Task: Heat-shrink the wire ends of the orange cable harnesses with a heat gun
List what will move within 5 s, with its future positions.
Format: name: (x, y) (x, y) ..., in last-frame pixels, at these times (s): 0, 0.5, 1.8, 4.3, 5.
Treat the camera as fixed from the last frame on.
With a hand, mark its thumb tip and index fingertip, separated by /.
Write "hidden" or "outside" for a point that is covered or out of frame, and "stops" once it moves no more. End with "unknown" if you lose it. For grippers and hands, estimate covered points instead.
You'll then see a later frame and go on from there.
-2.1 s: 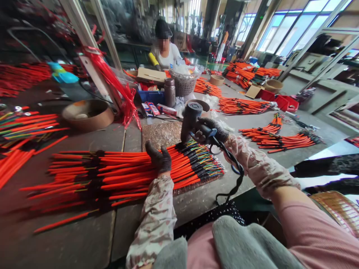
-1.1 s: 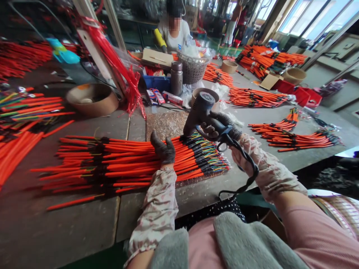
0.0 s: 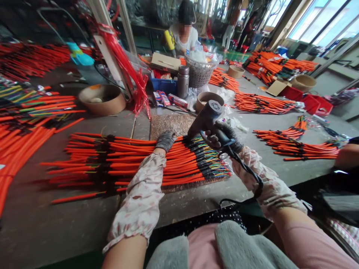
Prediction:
dark heat gun: (208, 120) (201, 123) (211, 120) (230, 123) (231, 122)
left hand: (174, 137)/(175, 134) (163, 129)/(157, 122) (160, 129)/(154, 121) (169, 131)/(168, 128) (174, 136)/(176, 134)
right hand: (215, 122)/(209, 128) (208, 125)/(205, 131) (216, 121)/(212, 129) (230, 140)/(233, 132) (182, 136)/(181, 134)

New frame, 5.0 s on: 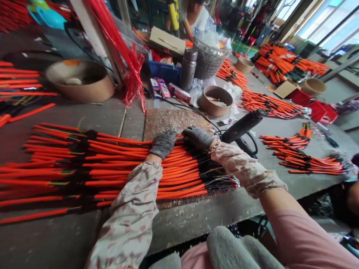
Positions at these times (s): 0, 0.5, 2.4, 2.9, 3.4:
dark heat gun: (242, 128) (242, 128) (252, 128) (223, 126) (233, 126)
left hand: (174, 137)/(176, 134) (171, 138)/(176, 134) (171, 133)/(170, 131) (170, 146)/(171, 145) (174, 147)/(176, 147)
right hand: (184, 137)/(181, 135) (184, 138)/(183, 135) (249, 140)/(243, 134) (231, 132)/(228, 137) (242, 134)/(234, 141)

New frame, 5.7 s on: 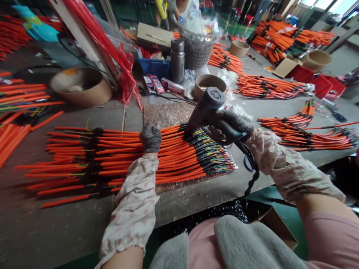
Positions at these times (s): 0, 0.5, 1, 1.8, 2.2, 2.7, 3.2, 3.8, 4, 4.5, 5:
dark heat gun: (208, 112) (227, 113) (226, 116) (225, 120) (226, 123) (228, 122) (220, 125) (213, 127) (225, 121) (223, 116) (230, 123)
left hand: (157, 123)/(154, 132) (175, 144)/(174, 140) (177, 135)/(176, 131) (161, 135)/(159, 131) (159, 134)/(156, 136) (160, 136)/(156, 141) (161, 137)/(157, 142) (161, 136)/(158, 141) (161, 136)/(158, 141) (162, 137)/(158, 142) (177, 148)/(174, 145)
right hand: (214, 114)/(211, 119) (232, 120)/(225, 124) unknown

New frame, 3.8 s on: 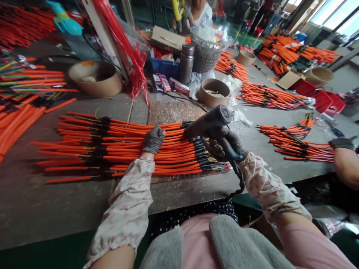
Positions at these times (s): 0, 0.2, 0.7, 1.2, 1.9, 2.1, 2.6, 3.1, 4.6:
dark heat gun: (213, 125) (224, 121) (223, 117) (228, 123) (229, 127) (227, 127) (220, 127) (224, 124) (234, 128)
left hand: (163, 131)/(160, 135) (163, 131)/(160, 135) (164, 132)/(160, 136) (177, 144)/(174, 141) (178, 137)/(177, 134) (177, 135)/(177, 133) (177, 133)/(176, 129) (175, 129)/(175, 121) (175, 132)/(175, 131)
right hand: (221, 130)/(213, 133) (228, 126)/(220, 129) (224, 121)/(219, 126) (234, 128)/(227, 133) (234, 136)/(227, 139) (232, 135)/(225, 139) (226, 135)/(219, 139) (229, 130)/(224, 133) (236, 133)/(231, 138)

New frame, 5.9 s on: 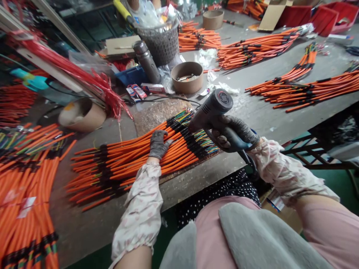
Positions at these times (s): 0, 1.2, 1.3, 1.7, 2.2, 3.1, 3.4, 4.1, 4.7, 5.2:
dark heat gun: (213, 113) (213, 120) (214, 120) (211, 120) (207, 120) (197, 112) (207, 117) (232, 124) (223, 131) (216, 133)
left hand: (170, 140)/(167, 136) (155, 148)/(154, 159) (153, 149)/(153, 159) (148, 154)/(146, 165) (131, 164)/(133, 177) (129, 165)/(128, 170) (139, 157)/(135, 157) (176, 150)/(175, 149) (176, 148)/(172, 149) (207, 170)/(202, 182)
right hand: (219, 120)/(214, 125) (218, 129)/(210, 135) (218, 129)/(210, 136) (216, 130)/(211, 134) (213, 128)/(210, 135) (205, 117)/(198, 124) (211, 121)/(211, 130) (242, 134)/(230, 137) (230, 139)/(220, 143) (222, 141)/(219, 145)

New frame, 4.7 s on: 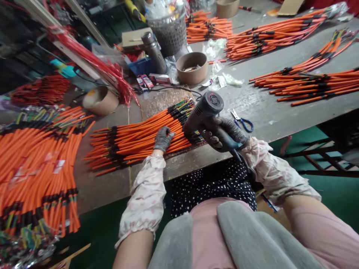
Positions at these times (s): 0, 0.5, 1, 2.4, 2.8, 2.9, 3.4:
dark heat gun: (206, 114) (200, 116) (193, 120) (207, 133) (203, 137) (204, 136) (208, 130)
left hand: (172, 134)/(168, 134) (196, 154)/(190, 165) (198, 157)/(195, 158) outside/(169, 245) unknown
right hand: (211, 121)/(204, 126) (204, 123)/(203, 127) (197, 125)/(198, 130) (217, 144)/(210, 146) (207, 150)/(204, 151) (210, 151)/(206, 151) (214, 142)/(212, 143)

